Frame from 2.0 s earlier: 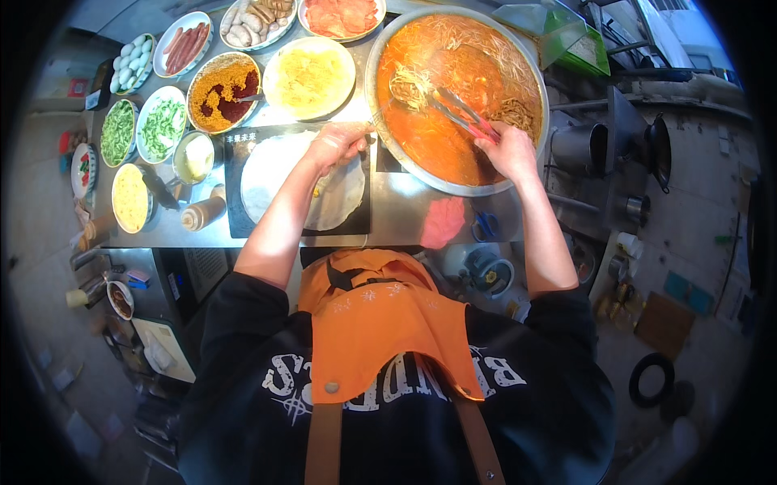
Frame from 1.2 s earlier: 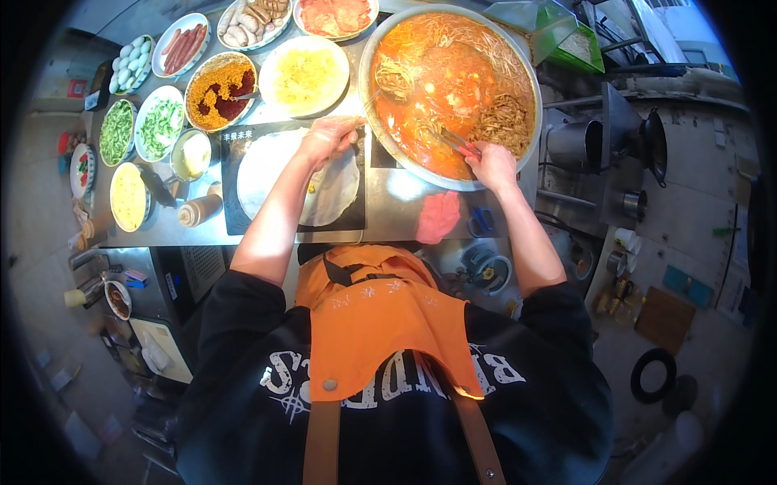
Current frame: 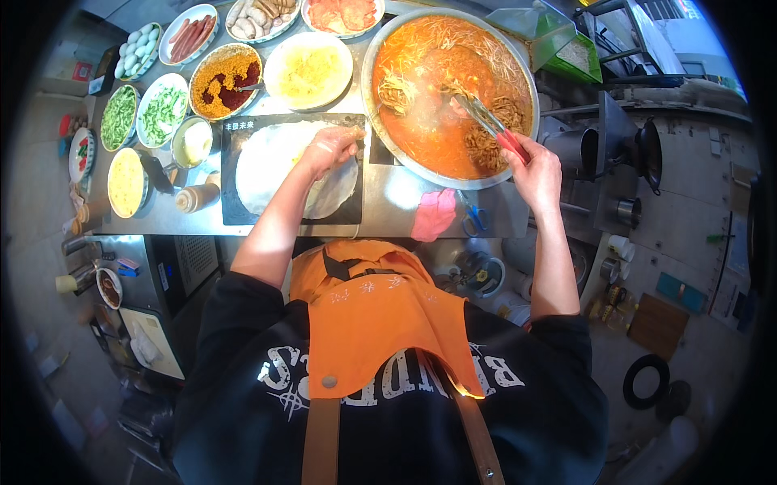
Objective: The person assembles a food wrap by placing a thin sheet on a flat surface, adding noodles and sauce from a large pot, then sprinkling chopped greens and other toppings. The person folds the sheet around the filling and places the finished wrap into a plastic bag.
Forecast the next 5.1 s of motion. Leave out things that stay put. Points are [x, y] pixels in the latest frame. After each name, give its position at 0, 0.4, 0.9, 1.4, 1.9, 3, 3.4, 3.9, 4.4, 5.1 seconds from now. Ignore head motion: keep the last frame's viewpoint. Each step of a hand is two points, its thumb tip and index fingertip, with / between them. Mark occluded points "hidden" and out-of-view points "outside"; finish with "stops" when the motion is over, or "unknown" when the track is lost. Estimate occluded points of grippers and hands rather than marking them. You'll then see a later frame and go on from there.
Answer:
red-handled metal tongs: [492, 124] [448, 124] [459, 110] [490, 112] [547, 99] [583, 99] [376, 162] [320, 180] [322, 167] [324, 191]
long-handled metal strainer ladle: [379, 113] [390, 125] [399, 117] [422, 101] [490, 72] [451, 103] [233, 227] hidden hidden hidden
clump of sauced noodles: [393, 93] [405, 95] [422, 98] [455, 89] [507, 67] [519, 62] [315, 151] [298, 166] [292, 172] [299, 173]
left hand: [361, 132]/[366, 140] [376, 145]/[366, 158] [382, 135]/[377, 145] [400, 102]/[380, 108] [414, 77]/[404, 75] [411, 69]/[403, 62] [237, 216]/[246, 195] [246, 194]/[251, 178] [246, 226]/[247, 216] [264, 211]/[262, 196]
right hand: [505, 152]/[511, 136] [462, 146]/[472, 134] [471, 121]/[475, 114] [503, 134]/[509, 123] [559, 129]/[563, 113] [607, 134]/[615, 106] [413, 190]/[415, 164] [335, 197]/[344, 183] [328, 189]/[343, 181] [340, 208]/[346, 191]

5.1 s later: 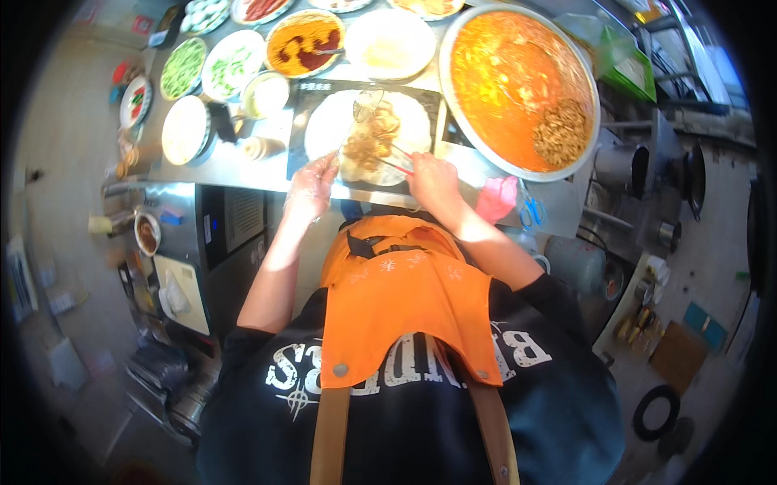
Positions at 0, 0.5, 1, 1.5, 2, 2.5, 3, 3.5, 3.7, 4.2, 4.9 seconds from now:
red-handled metal tongs: [396, 159] [521, 156] [515, 82] [501, 71] [517, 80] [529, 100] [532, 115] [432, 106] [417, 65] [405, 65] [406, 54]
long-handled metal strainer ladle: hidden [480, 31] [480, 44] [466, 52] [467, 43] [466, 88] [449, 137] stops
left hand: [334, 169]/[333, 155] [450, 52]/[447, 48] [444, 54]/[440, 63] [435, 66]/[434, 72] [437, 74]/[436, 68] [451, 128]/[447, 113] [386, 174]/[382, 175] [307, 195]/[307, 198] [303, 207]/[303, 207] [282, 206]/[285, 206] [295, 201]/[295, 200]
right hand: [410, 177]/[418, 162] [523, 179]/[534, 169] [522, 102]/[529, 94] [514, 87]/[520, 82] [535, 99]/[542, 90] [539, 123]/[546, 111] [539, 159]/[548, 143] [432, 125]/[447, 118] [416, 78]/[436, 82] [406, 75]/[418, 72] [417, 64]/[427, 58]

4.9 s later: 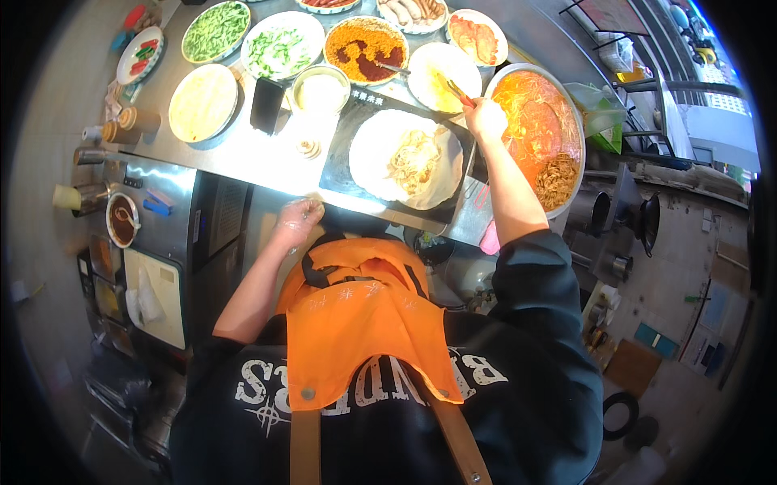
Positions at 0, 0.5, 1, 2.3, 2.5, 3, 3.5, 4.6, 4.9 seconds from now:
red-handled metal tongs: [458, 92] [456, 153] [458, 183] [276, 45] [284, 44] [376, 66] [448, 173] [351, 68] [267, 34]
pinch of pale yellow shreds: [441, 80] [432, 121] [436, 165] hidden hidden hidden hidden hidden hidden
pinch of sliced greens: hidden hidden hidden [278, 48] [282, 48] [359, 58] [429, 144] [417, 159] [417, 159]
left hand: [321, 210]/[317, 209] [324, 215]/[320, 214] [296, 222]/[294, 221] [228, 204]/[230, 205] [231, 203]/[234, 205] [279, 187]/[280, 190] [393, 158]/[394, 151] [267, 209]/[265, 205] [233, 217]/[233, 210]
right hand: [466, 104]/[474, 101] [464, 174]/[469, 166] [465, 204]/[474, 190] [301, 56]/[319, 54] [306, 53]/[323, 53] [397, 100]/[407, 89] [453, 196]/[459, 193] [384, 94]/[390, 82] [296, 41]/[306, 36]

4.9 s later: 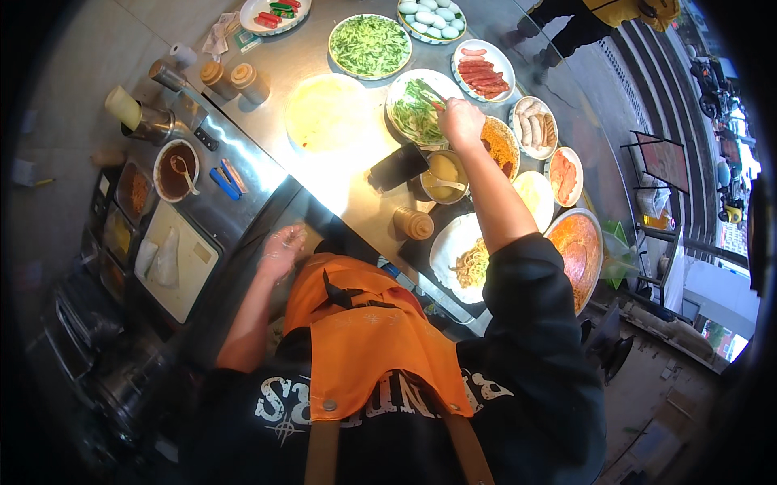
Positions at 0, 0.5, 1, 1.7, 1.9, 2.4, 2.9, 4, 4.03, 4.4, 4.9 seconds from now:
red-handled metal tongs: [433, 98] [434, 100] [467, 117] [493, 297] [512, 294] [526, 211] [526, 218] stops
squeeze bottle of brown sauce: [413, 223] [413, 223] [413, 223] [413, 223] [413, 223] [413, 223] [415, 220] [544, 327] [544, 324] [550, 311] [540, 309]
pinch of sliced greens: [416, 95] [417, 93] [439, 100] [488, 267] [488, 270] [488, 270] [488, 270] [488, 270] [488, 270] hidden hidden
left hand: [304, 237]/[303, 228] [314, 215]/[314, 206] [339, 220]/[338, 213] [476, 252]/[477, 242] [462, 253]/[463, 242] [316, 295]/[313, 293] [286, 257]/[284, 255] [316, 241]/[314, 239] [318, 244]/[316, 242] [334, 266]/[330, 259] [324, 272]/[320, 268]
right hand: [443, 113]/[451, 112] [445, 113]/[452, 114] [476, 144]/[482, 142] [486, 312]/[495, 304] [503, 309]/[513, 299] [513, 220]/[524, 214] [416, 191]/[396, 203] [537, 311]/[561, 314] [537, 309]/[561, 312] [536, 291]/[561, 290] [527, 294]/[551, 291]

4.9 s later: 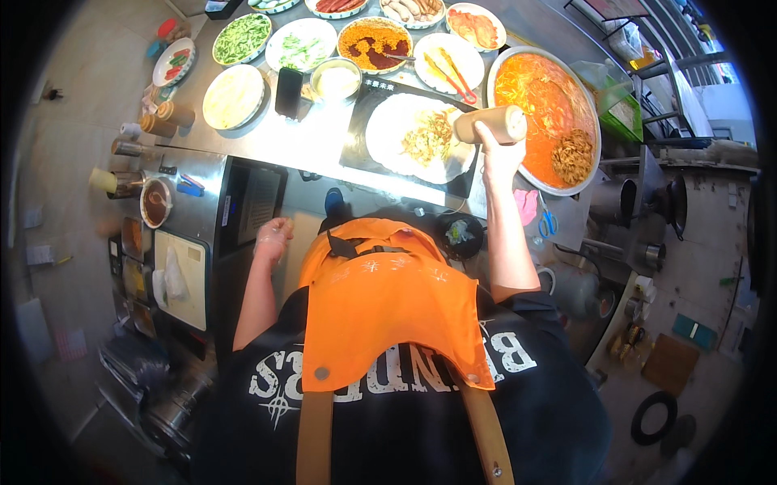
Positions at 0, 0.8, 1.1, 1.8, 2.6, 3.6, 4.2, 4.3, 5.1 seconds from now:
squeeze bottle of brown sauce: [490, 125] [397, 137] [315, 131] [314, 119] stops
white spoon: [347, 84] [347, 84] [347, 84] [341, 84] [347, 78] [349, 91] [348, 93] [350, 94] [439, 122]
left hand: [293, 222]/[292, 223] [266, 189]/[267, 190] [251, 198]/[253, 198] [246, 197]/[248, 197] [257, 197]/[258, 200] [265, 195]/[265, 196] [265, 191]/[265, 193] [264, 192]/[265, 194] [270, 176]/[271, 176]
right hand: [474, 125]/[508, 113] [423, 129]/[407, 135] [331, 121]/[318, 136] [360, 79]/[362, 79] [367, 86]/[367, 87] [365, 97]/[366, 96] [363, 97]/[366, 94] [362, 98]/[366, 96] [453, 141]/[457, 139]

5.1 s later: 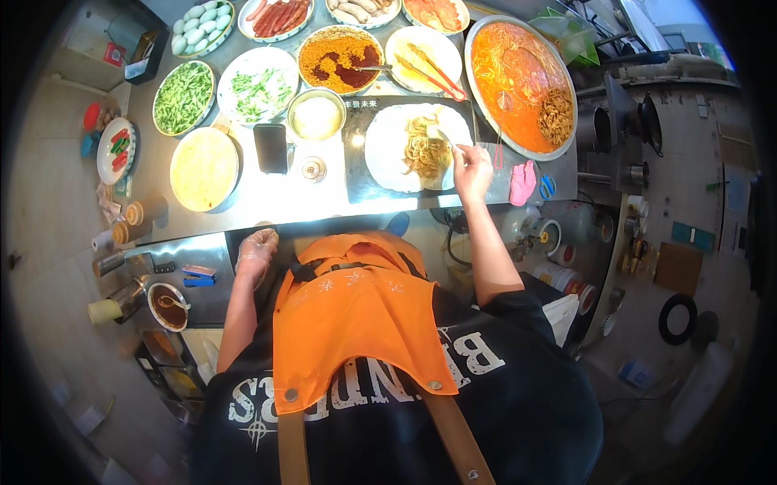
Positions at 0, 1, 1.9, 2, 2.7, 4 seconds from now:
red-handled metal tongs: [432, 72] [426, 65] [447, 152] stops
white spoon: [443, 136] [331, 115] stops
left hand: [277, 235]/[276, 232] [302, 267]/[302, 269] [421, 169]/[403, 153] [424, 164]/[406, 148] [398, 133]/[396, 119] [401, 147]/[392, 134]
right hand: [457, 149]/[460, 145] [444, 89]/[448, 58] [467, 173]/[464, 157] [465, 171]/[462, 156] [462, 168]/[460, 150] [462, 166]/[461, 148]

